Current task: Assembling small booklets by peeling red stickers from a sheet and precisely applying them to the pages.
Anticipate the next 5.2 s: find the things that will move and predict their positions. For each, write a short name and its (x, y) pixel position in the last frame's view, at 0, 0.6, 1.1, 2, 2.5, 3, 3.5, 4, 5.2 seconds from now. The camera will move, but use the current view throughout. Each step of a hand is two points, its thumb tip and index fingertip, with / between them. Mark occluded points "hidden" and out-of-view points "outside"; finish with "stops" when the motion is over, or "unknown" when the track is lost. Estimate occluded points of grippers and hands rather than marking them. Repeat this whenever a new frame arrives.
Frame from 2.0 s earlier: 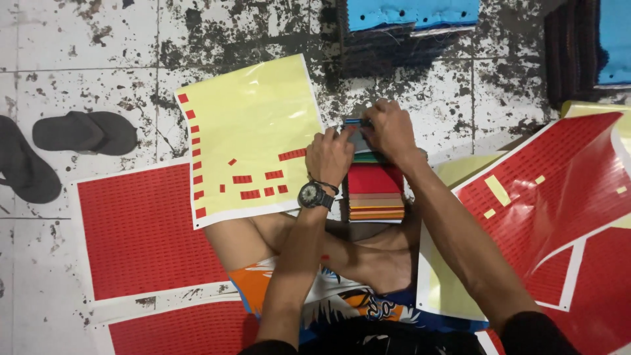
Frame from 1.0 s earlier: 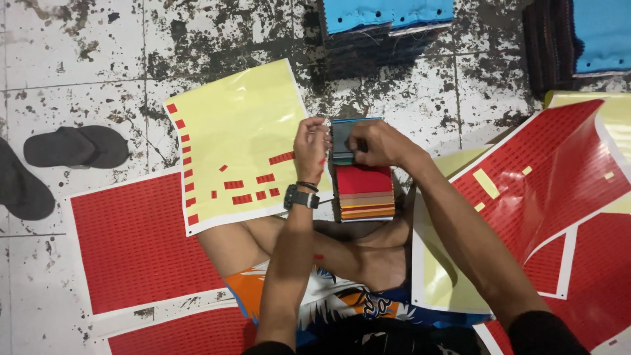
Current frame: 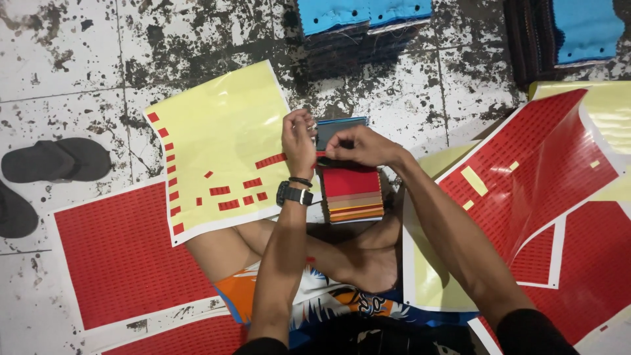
small red sticker: (321, 154) (329, 135) (328, 132) hidden hidden hidden hidden hidden hidden
small red sticker: hidden hidden hidden hidden (322, 164) (328, 135) (329, 129) (327, 129) hidden
left hand: (299, 117)/(304, 110) (326, 142)/(322, 138) (324, 145)/(323, 139) (315, 133)/(316, 119) (295, 118)/(311, 112) (322, 139)/(316, 132) (326, 142)/(320, 135) (324, 142)/(325, 133) (332, 155)/(335, 141)
right hand: (329, 155)/(329, 155) (334, 137)/(335, 138) (338, 134)/(340, 134) (345, 148)/(345, 139) (330, 164)/(328, 162) (336, 143)/(335, 140) (336, 130)/(338, 131) (345, 128)/(347, 124) (355, 155)/(350, 140)

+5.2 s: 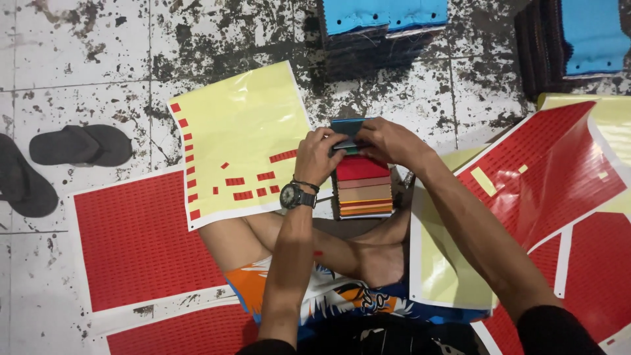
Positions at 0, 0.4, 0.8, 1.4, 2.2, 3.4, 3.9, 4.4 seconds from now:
fabric swatch booklet: (361, 169) (361, 168) (364, 166) (376, 154) stops
curled red sticker sheet: (529, 177) (529, 177) (529, 177) (529, 177) (531, 180) (542, 170) (537, 173) (548, 172)
left hand: (343, 154)/(346, 140) (346, 159)/(346, 151) (353, 153)/(348, 152) (403, 167)/(407, 152) (461, 188)/(467, 171) (473, 158)/(466, 147) (461, 194)/(476, 156) (480, 179)/(471, 150)
right hand: (364, 155)/(360, 140) (366, 158)/(363, 151) (361, 160)/(363, 156) (458, 168)/(457, 148) (470, 174)/(478, 162) (505, 181)/(513, 167) (467, 195)/(477, 193) (485, 194)/(492, 183)

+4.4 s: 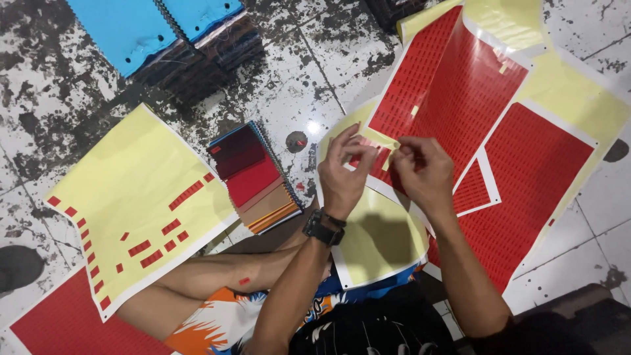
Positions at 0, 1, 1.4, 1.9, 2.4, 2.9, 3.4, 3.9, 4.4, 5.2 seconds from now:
left hand: (376, 151)/(356, 125) (370, 148)/(340, 113) (380, 167)/(359, 118) (381, 156)/(344, 117) (374, 164)/(350, 115) (347, 136)/(326, 112) (374, 158)/(346, 114) (376, 161)/(347, 117) (339, 136)/(312, 112) (210, 167)/(236, 164)
right hand: (394, 159)/(397, 145) (386, 163)/(396, 142) (384, 161)/(390, 151) (387, 165)/(387, 149) (380, 158)/(385, 146) (376, 165)/(379, 164) (376, 155)/(386, 142) (382, 152)/(384, 147) (384, 150)/(389, 149) (250, 169)/(244, 161)

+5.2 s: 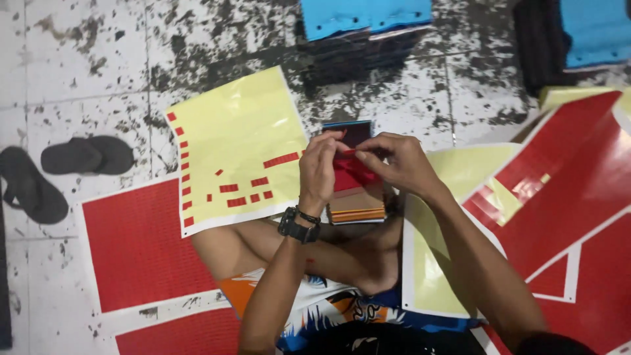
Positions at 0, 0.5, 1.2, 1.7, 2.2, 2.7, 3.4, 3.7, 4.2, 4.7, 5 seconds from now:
small red sticker: (348, 152) (301, 131) (315, 136) (316, 135) (314, 135) (316, 134) (315, 133) (314, 134) (314, 134) (326, 138) (329, 133)
left hand: (332, 142)/(349, 149) (302, 138)/(300, 132) (317, 146)/(316, 137) (318, 146)/(315, 137) (314, 143)/(314, 135) (315, 143)/(315, 135) (314, 142)/(314, 135) (314, 144)/(314, 136) (313, 143)/(314, 135) (317, 148)/(324, 137) (317, 146)/(323, 129)
right hand: (362, 159)/(360, 150) (342, 136)/(342, 137) (343, 144)/(344, 140) (343, 144)/(347, 143) (342, 139)/(351, 141) (347, 138)/(350, 135) (345, 134)/(352, 138) (341, 147)/(345, 144) (342, 137)/(349, 138) (336, 141)/(337, 137) (338, 140)/(337, 137)

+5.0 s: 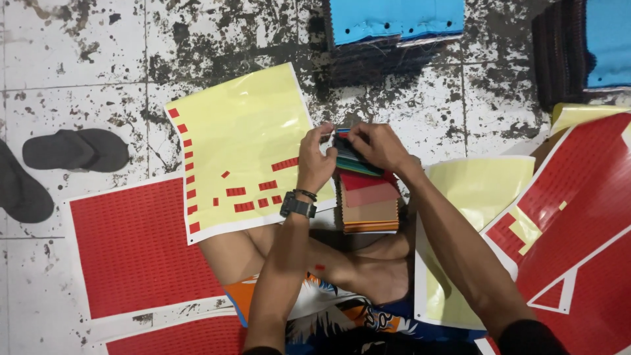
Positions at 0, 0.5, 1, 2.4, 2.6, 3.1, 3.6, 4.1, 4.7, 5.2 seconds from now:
left hand: (330, 148)/(337, 131) (338, 150)/(336, 152) (342, 156)/(345, 143) (328, 149)/(329, 117) (329, 150)/(331, 120) (330, 150)/(334, 125) (340, 151)/(337, 147) (337, 152)/(342, 143) (328, 145)/(326, 119) (331, 143)/(327, 121)
right hand: (351, 143)/(350, 140) (355, 143)/(357, 145) (360, 143)/(364, 136) (352, 144)/(350, 142) (351, 146)/(351, 145) (351, 146)/(351, 144) (354, 141)/(353, 144) (352, 140)/(356, 140) (357, 152)/(356, 143) (354, 145)/(353, 146)

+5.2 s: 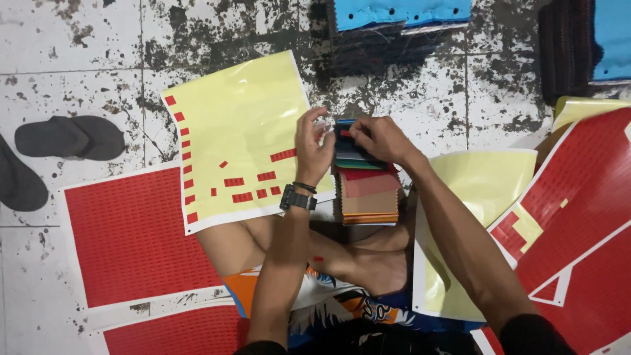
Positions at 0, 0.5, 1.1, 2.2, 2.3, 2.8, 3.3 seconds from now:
left hand: (331, 133)/(327, 111) (338, 141)/(334, 143) (335, 143)/(342, 135) (325, 143)/(330, 133) (322, 142)/(327, 131) (314, 129)/(318, 107) (329, 133)/(333, 112)
right hand: (354, 136)/(353, 137) (353, 131)/(356, 134) (359, 131)/(359, 125) (359, 135)/(362, 131) (358, 136)/(362, 131) (352, 142)/(349, 137) (352, 138)/(350, 139)

